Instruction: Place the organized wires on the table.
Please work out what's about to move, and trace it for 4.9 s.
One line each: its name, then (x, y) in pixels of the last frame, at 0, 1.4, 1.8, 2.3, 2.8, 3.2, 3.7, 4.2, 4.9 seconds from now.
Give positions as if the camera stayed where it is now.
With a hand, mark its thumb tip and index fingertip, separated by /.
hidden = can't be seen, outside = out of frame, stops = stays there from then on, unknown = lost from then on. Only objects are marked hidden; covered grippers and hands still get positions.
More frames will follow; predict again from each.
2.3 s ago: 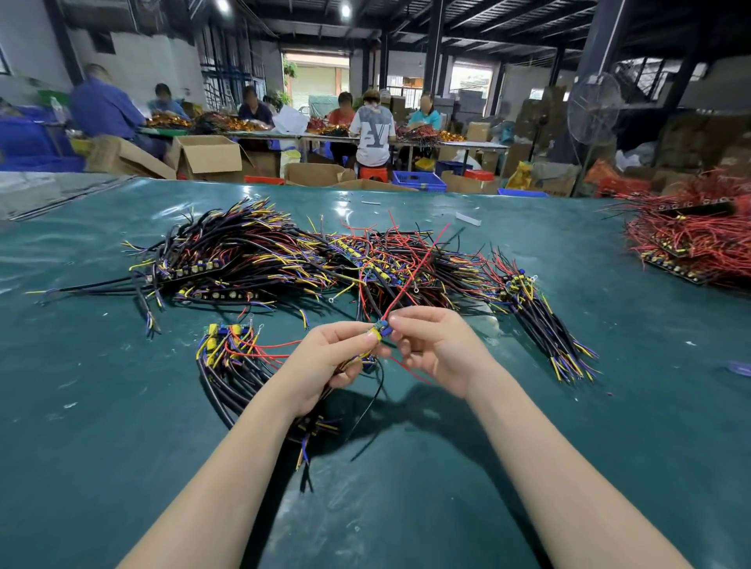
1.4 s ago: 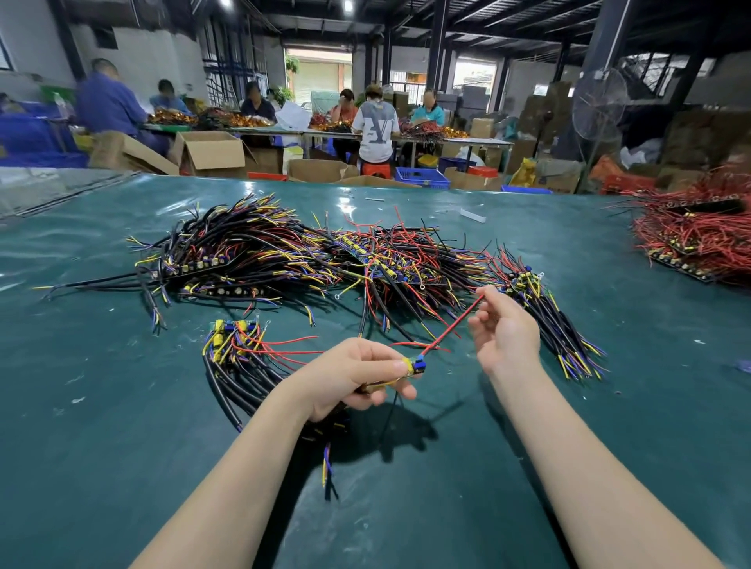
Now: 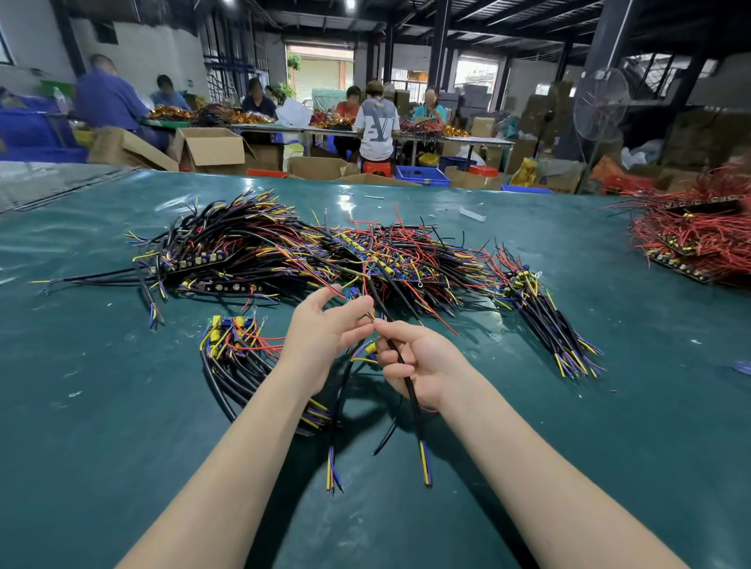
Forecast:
black wire harness with yellow-blue connector and red lead: (380, 330) (322, 304) (300, 301) (284, 299) (376, 371) (397, 409) (383, 340) (508, 297) (550, 302)
left hand: (368, 300)/(345, 282) (313, 276)/(271, 257) (289, 276)/(270, 262) (272, 277)/(266, 277) (393, 357)/(399, 359) (420, 412)/(430, 388) (378, 311)/(357, 305) (379, 299)/(384, 303) (382, 307)/(389, 307)
right hand: (369, 328)/(379, 331) (357, 350)/(350, 364) (368, 376)/(345, 370) (357, 380)/(375, 397) (387, 318)/(382, 334) (494, 310)/(496, 311) (371, 324)/(369, 320) (511, 267)/(502, 259) (561, 284)/(549, 280)

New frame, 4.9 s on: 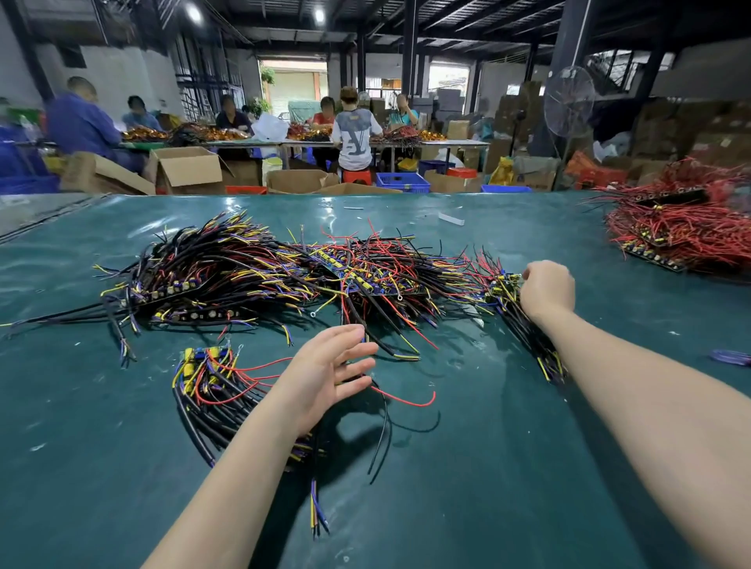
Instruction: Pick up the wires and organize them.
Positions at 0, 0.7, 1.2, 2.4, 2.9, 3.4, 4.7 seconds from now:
black wire harness with yellow-blue connector and red lead: (331, 401) (334, 391) (346, 349) (364, 403) (366, 399) (382, 393) (362, 415)
left hand: (359, 328)/(367, 327) (355, 380)/(343, 378) (360, 340)/(363, 363) (381, 392)/(396, 367) (372, 351)/(382, 358) (379, 350)/(391, 351) (382, 352)/(386, 372)
right hand: (539, 287)/(528, 283) (382, 345)/(372, 347) (370, 350)/(366, 324) (379, 339)/(374, 347) (366, 342)/(362, 356) (392, 329)/(389, 337) (392, 330)/(391, 328)

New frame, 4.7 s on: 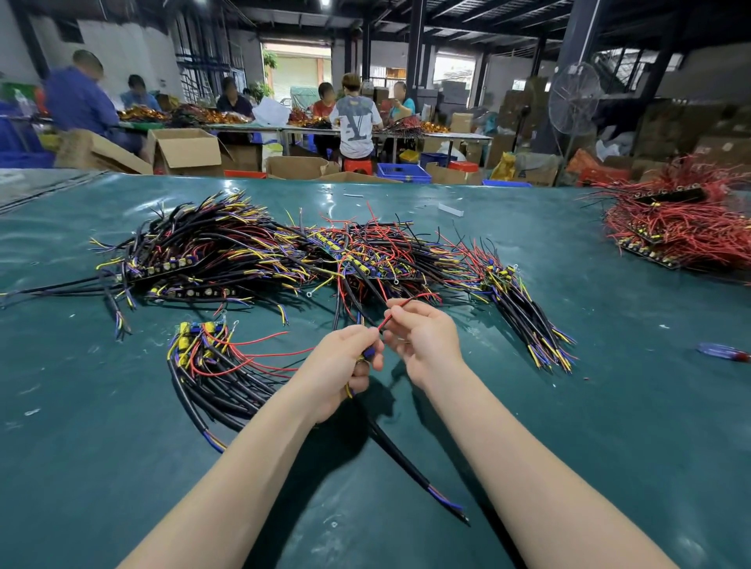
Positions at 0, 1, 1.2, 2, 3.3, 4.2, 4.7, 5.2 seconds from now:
black wire harness with yellow-blue connector and red lead: (354, 387) (355, 401) (355, 402) (364, 404) (362, 396) (363, 408) (347, 366) (361, 365)
left hand: (377, 330)/(379, 348) (376, 358)/(395, 353) (377, 361)/(393, 359) (392, 357)/(404, 362) (380, 348)/(390, 350) (387, 362)/(395, 365) (334, 314)/(337, 310) (336, 310)/(335, 312)
right hand: (387, 310)/(386, 306) (422, 290)/(421, 280) (422, 298)/(423, 291) (438, 288)/(430, 287) (413, 300)/(415, 301) (442, 282)/(432, 287) (344, 324)/(336, 324) (340, 331)/(348, 339)

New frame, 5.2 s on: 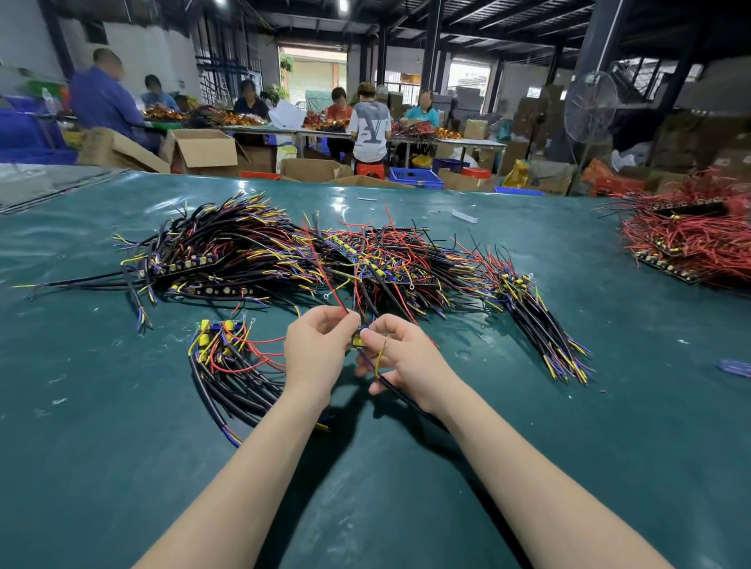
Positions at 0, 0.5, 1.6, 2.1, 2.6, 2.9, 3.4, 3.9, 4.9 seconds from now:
black wire harness with yellow-blue connector and red lead: (377, 368) (380, 371) (399, 354) (365, 340) (367, 330) (365, 330) (348, 334) (349, 331) (311, 318)
left hand: (354, 313)/(353, 315) (310, 295)/(309, 297) (377, 332)/(370, 333) (352, 305)/(345, 304) (347, 302)/(345, 299) (349, 299)/(346, 295) (330, 302)/(334, 310) (334, 307)/(334, 311) (316, 293)/(290, 282)
right hand: (357, 334)/(366, 343) (344, 354)/(357, 363) (374, 327)/(373, 346) (361, 356)/(366, 360) (368, 331)/(361, 355) (363, 335)/(363, 347) (356, 338)/(345, 334) (358, 339)/(349, 344) (326, 362)/(332, 376)

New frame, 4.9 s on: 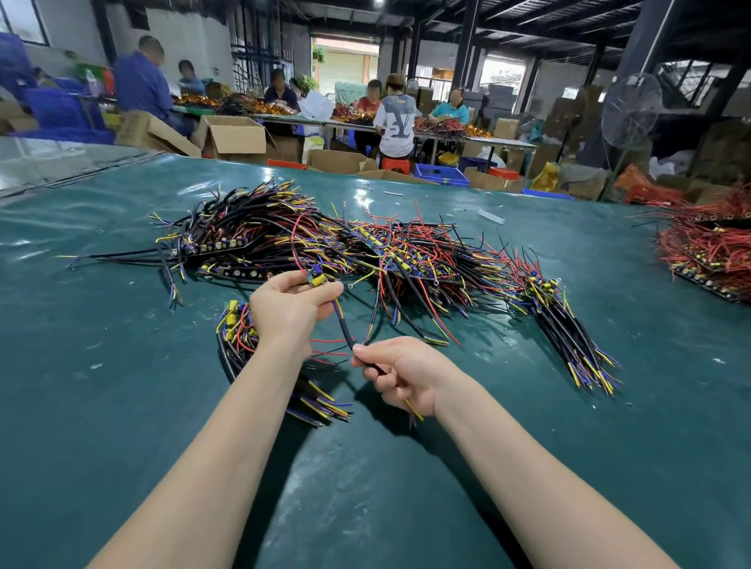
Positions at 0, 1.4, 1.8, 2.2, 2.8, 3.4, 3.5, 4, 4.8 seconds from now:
black wire harness with yellow-blue connector and red lead: (337, 307) (310, 290) (325, 310) (385, 381) (384, 367) (389, 366) (389, 366) (395, 380) (393, 385)
left hand: (343, 283)/(318, 270) (299, 260)/(289, 255) (359, 277)/(355, 276) (405, 367)/(414, 358) (412, 345)/(415, 357) (418, 340)/(417, 357) (418, 338)/(418, 355) (428, 361)/(423, 377) (427, 373)/(423, 387)
right hand: (348, 351)/(354, 366) (364, 368)/(401, 406) (384, 339)/(399, 378) (392, 332)/(392, 334) (410, 318)/(413, 329) (419, 322)/(413, 317) (418, 322)/(414, 319) (444, 319)/(447, 317) (491, 307)/(492, 308)

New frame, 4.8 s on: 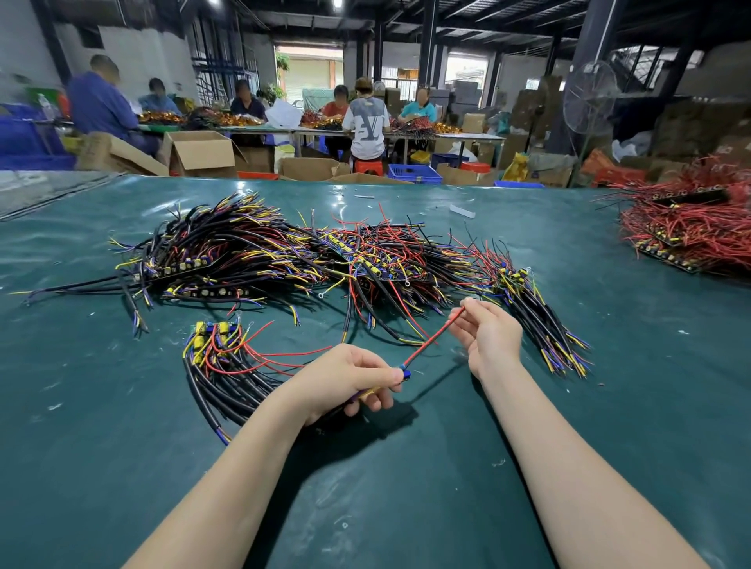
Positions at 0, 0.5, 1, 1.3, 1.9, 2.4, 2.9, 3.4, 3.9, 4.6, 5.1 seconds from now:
black wire harness with yellow-blue connector and red lead: (371, 391) (371, 379) (368, 382) (379, 393) (308, 325) (273, 313) (269, 314) (309, 326) (379, 328) (372, 343) (520, 296)
left hand: (402, 375)/(399, 390) (398, 357)/(401, 363) (397, 363)/(405, 363) (407, 373)/(413, 371) (286, 285)/(285, 288) (242, 280)/(238, 284) (246, 283)/(240, 283) (294, 288)/(308, 287) (342, 296)/(359, 305) (263, 293)/(289, 294) (280, 278)/(309, 290)
right hand: (463, 301)/(463, 303) (474, 289)/(453, 303) (429, 310)/(429, 313) (462, 302)/(454, 306) (334, 361)/(337, 379) (362, 361)/(346, 372) (366, 376)/(374, 391) (404, 317)/(411, 332) (358, 308)/(355, 298) (341, 337)/(355, 343) (510, 247)/(508, 262)

